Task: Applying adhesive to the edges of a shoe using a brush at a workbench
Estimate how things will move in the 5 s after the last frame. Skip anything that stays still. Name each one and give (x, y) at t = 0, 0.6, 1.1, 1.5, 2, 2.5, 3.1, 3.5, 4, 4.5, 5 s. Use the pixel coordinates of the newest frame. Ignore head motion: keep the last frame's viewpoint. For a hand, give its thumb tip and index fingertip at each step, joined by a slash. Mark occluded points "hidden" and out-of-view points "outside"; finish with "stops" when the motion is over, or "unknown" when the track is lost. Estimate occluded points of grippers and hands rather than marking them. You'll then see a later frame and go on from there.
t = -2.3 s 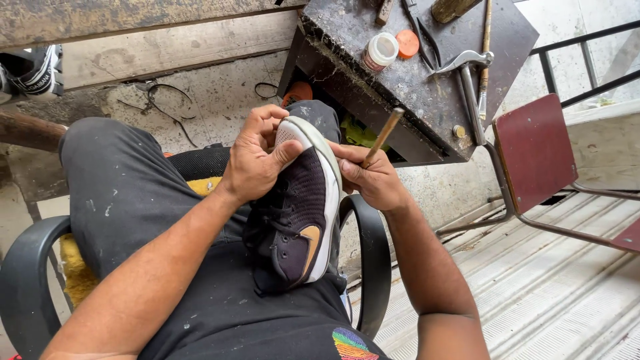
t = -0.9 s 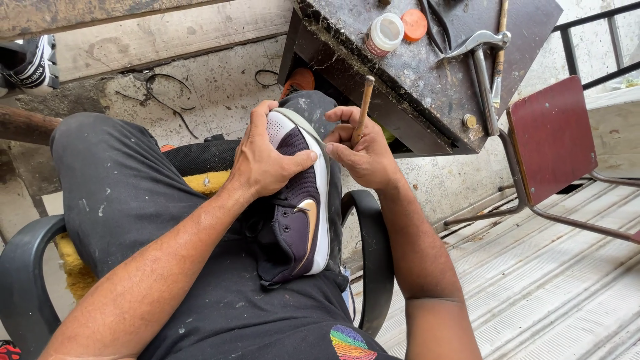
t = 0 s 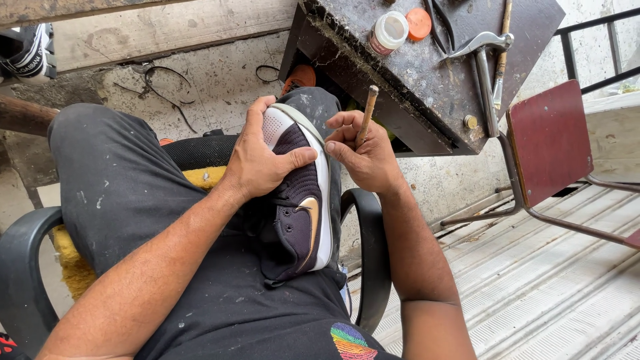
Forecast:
dark purple sneaker with gold swoosh: (299, 194) (285, 181) (277, 177) (279, 176) (277, 177) (293, 182) (296, 183) (295, 183) (293, 184) (299, 191) (301, 190)
wooden-handled glue brush: (366, 118) (370, 133) (318, 174) (324, 169) (324, 162) (365, 119) (362, 131) (365, 131) (374, 130) (366, 116) (364, 113)
left hand: (316, 151)/(272, 95) (280, 150)/(231, 88) (265, 138)/(220, 97) (266, 139)/(222, 99) (266, 139)/(225, 98) (296, 169)/(252, 94) (302, 163)/(252, 95) (301, 164)/(252, 97) (300, 165)/(251, 97) (311, 159)/(268, 85) (312, 152)/(260, 88)
right hand: (327, 145)/(328, 124) (319, 162)/(320, 138) (310, 214)/(307, 181) (320, 207)/(309, 178) (316, 205)/(307, 179) (319, 157)/(321, 138) (332, 148)/(329, 123) (331, 148)/(331, 124) (328, 150)/(330, 130) (337, 139)/(323, 132) (335, 137)/(322, 132)

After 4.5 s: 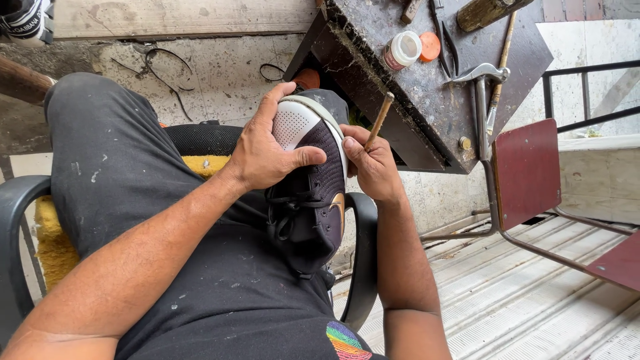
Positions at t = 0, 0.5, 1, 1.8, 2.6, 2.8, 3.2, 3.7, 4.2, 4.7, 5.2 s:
dark purple sneaker with gold swoosh: (307, 186) (308, 185) (309, 186) (322, 198) (309, 159) (312, 144) (310, 165) (314, 173) (315, 171) (312, 172) (278, 140)
wooden-handled glue brush: (378, 123) (375, 120) (384, 132) (416, 127) (383, 127) (381, 124) (364, 136) (361, 120) (373, 91) (376, 98) (354, 137)
left hand: (327, 156)/(292, 80) (328, 149)/(283, 82) (340, 153)/(304, 71) (348, 157)/(351, 114) (294, 75)/(294, 54) (293, 67)/(270, 46) (324, 134)/(257, 69) (336, 146)/(267, 75) (340, 143)/(271, 76) (325, 147)/(266, 78) (266, 109)/(207, 56)
right hand: (348, 141)/(334, 133) (346, 139)/(333, 133) (348, 137)/(332, 136) (367, 133)/(348, 145) (374, 150)/(339, 149) (339, 177)/(331, 127) (328, 161)/(329, 127) (340, 121)/(341, 108) (344, 118)/(345, 106) (334, 126)/(341, 110) (326, 177)/(328, 154)

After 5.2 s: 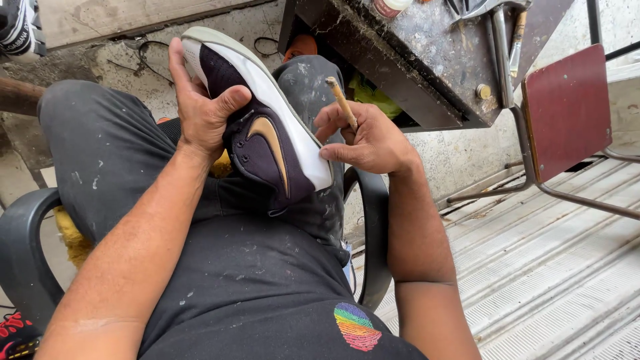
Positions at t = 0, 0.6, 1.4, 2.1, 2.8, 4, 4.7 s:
dark purple sneaker with gold swoosh: (263, 122) (261, 123) (256, 134) (253, 133) (254, 133) (262, 131) (261, 126)
wooden-handled glue brush: (344, 106) (312, 139) (313, 134) (280, 163) (304, 148) (324, 122) (319, 122)
left hand: (242, 90)/(176, 41) (232, 90)/(190, 57) (223, 94)/(213, 85) (221, 92)/(222, 89) (220, 92)/(213, 91) (229, 86)/(206, 96) (227, 87)/(193, 93)
right hand: (319, 155)/(318, 129) (336, 172)/(310, 136) (311, 169)/(293, 138) (298, 172)/(285, 151) (290, 174)/(286, 154) (308, 150)/(317, 148) (317, 133)/(326, 142)

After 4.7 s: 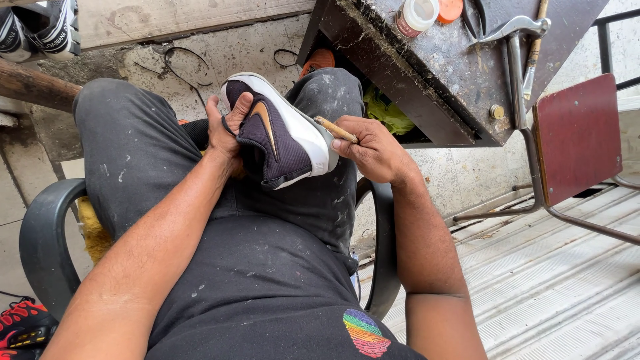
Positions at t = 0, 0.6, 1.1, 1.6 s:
dark purple sneaker with gold swoosh: (280, 131) (276, 120) (282, 118) (295, 134)
wooden-handled glue brush: (337, 130) (336, 133) (356, 126) (490, 43)
left hand: (251, 92)/(216, 97) (255, 94)/(199, 61) (275, 110)/(204, 32) (289, 110)/(235, 37)
right hand: (334, 140)/(342, 150) (331, 149)/(342, 151) (335, 147)/(342, 141) (446, 93)/(460, 67)

